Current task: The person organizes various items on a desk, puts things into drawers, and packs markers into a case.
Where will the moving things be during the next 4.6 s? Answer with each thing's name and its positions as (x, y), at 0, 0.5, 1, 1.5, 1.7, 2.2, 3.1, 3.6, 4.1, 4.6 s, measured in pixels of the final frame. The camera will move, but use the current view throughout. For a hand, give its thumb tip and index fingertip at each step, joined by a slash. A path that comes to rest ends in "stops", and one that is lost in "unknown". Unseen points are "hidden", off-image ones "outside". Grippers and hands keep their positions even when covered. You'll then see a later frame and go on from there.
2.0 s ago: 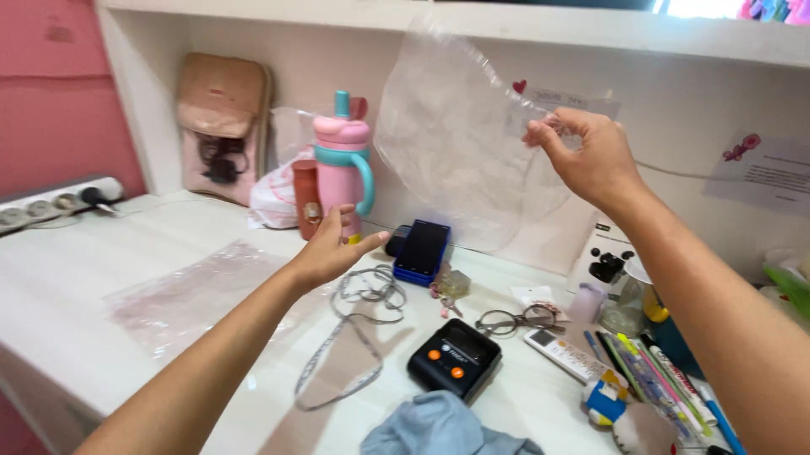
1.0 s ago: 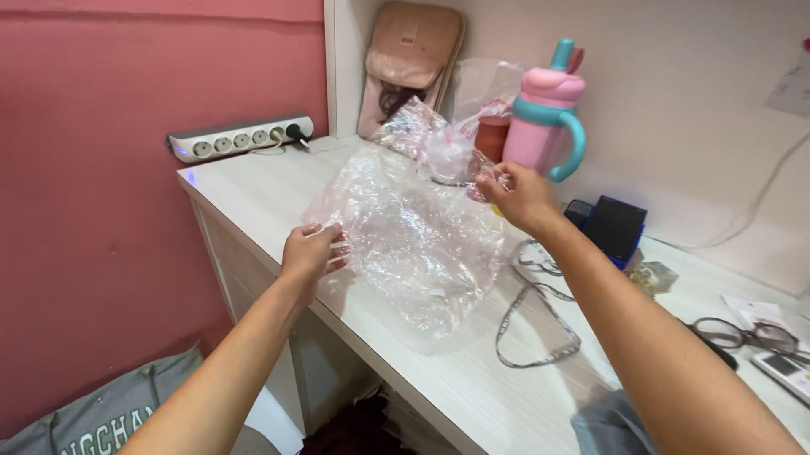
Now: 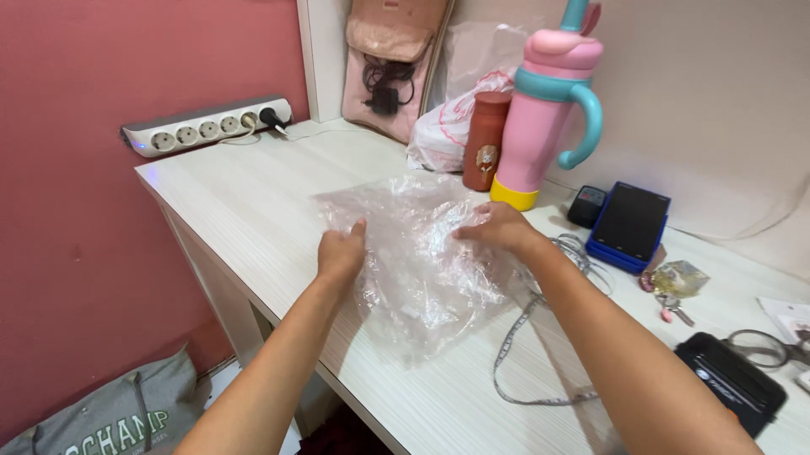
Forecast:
clear plastic bag: (424, 265) (438, 213) (368, 263) (440, 250) (442, 264) (458, 260) (457, 294) (450, 283) (411, 300) outside
clear plastic bag: (399, 246) (426, 197) (360, 258) (440, 250) (442, 264) (458, 260) (456, 294) (449, 283) (411, 299) (218, 454)
left hand: (363, 221)/(352, 241) (380, 231)/(371, 204) (394, 324)/(343, 274) (405, 341)/(433, 276) (402, 345)/(444, 289) (455, 304)/(439, 302) (465, 254)/(447, 229) (444, 271)/(406, 235) (419, 339)/(389, 296) outside
right hand: (459, 240)/(482, 210) (531, 204)/(551, 154) (443, 214)/(429, 210) (427, 261)/(426, 243) (504, 232)/(501, 217) (464, 266)/(459, 243) (470, 291)/(472, 263) (468, 279)/(472, 256) (426, 279)/(439, 245) outside/(258, 420)

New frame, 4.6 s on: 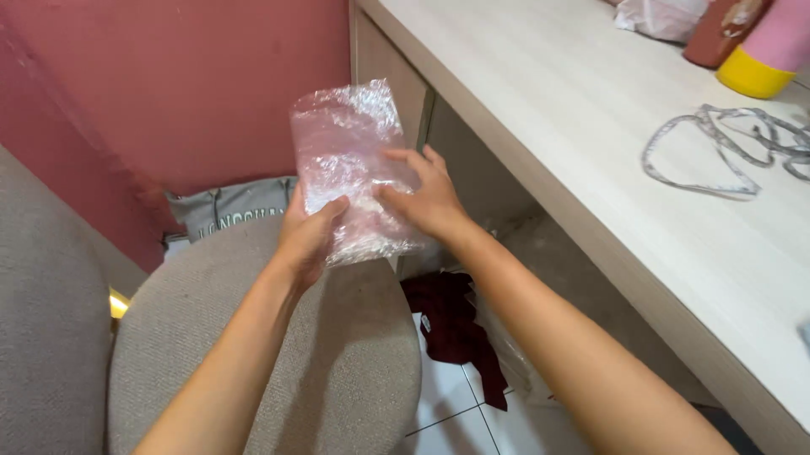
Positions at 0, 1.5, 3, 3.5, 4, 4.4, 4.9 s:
left hand: (347, 197)/(333, 170) (489, 278)/(500, 260) (399, 233)/(396, 213) (511, 174)/(494, 162) outside/(794, 211) outside (796, 182)/(800, 169)
right hand: (378, 194)/(386, 155) (568, 304)/(572, 281) (454, 244)/(450, 225) (520, 178)/(494, 160) outside outside outside

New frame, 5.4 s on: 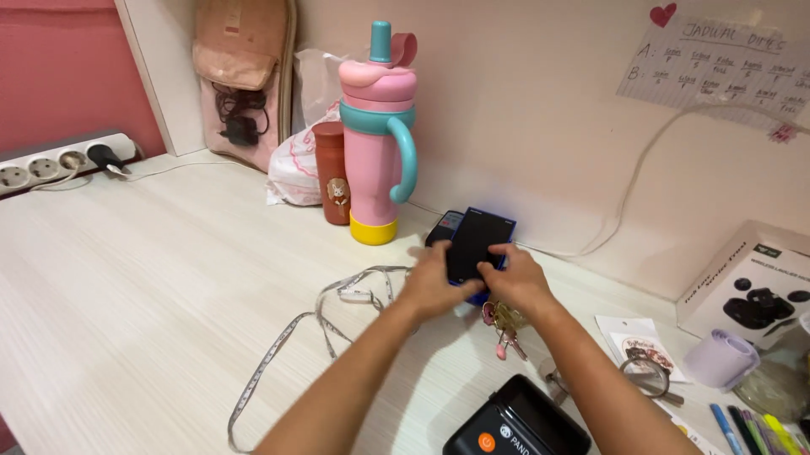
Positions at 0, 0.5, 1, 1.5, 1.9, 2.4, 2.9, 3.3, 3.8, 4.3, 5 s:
pink tumbler with teal handle: (376, 149) (376, 149) (373, 121) (359, 111) (310, 106) (190, 94) (166, 95) (180, 97) (181, 97) (179, 82) (179, 82)
small red bottle: (332, 173) (332, 173) (332, 173) (332, 173) (332, 173) (332, 173) (332, 173) (332, 173) (332, 173) (332, 173) (331, 145)
blue handheld terminal with black screen: (478, 250) (495, 257) stops
left hand: (476, 283)/(448, 243) (407, 249)/(396, 231) (359, 204)/(348, 190) (377, 214)/(339, 166) (344, 194)/(281, 147) (240, 172)/(193, 132) (216, 160)/(171, 125) (222, 158)/(181, 124) (216, 163)/(172, 129) (259, 147)/(241, 127) (359, 195)/(329, 156)
right hand: (482, 265)/(496, 248) (455, 184)/(461, 181) (416, 123)/(411, 151) (419, 124)/(421, 157) (367, 112)/(372, 145) (243, 104)/(245, 133) (211, 99)/(219, 126) (216, 97)/(223, 125) (216, 104)/(223, 120) (286, 107)/(297, 96) (328, 152)/(342, 124)

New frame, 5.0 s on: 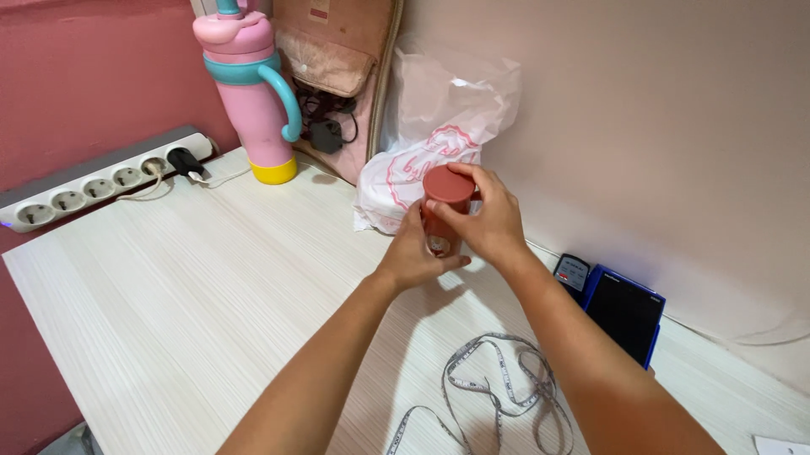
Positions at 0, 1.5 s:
small red bottle: (444, 211) (357, 163)
left hand: (466, 260)/(424, 197) (366, 193)/(343, 168)
right hand: (432, 207)/(451, 164) (339, 152)/(368, 132)

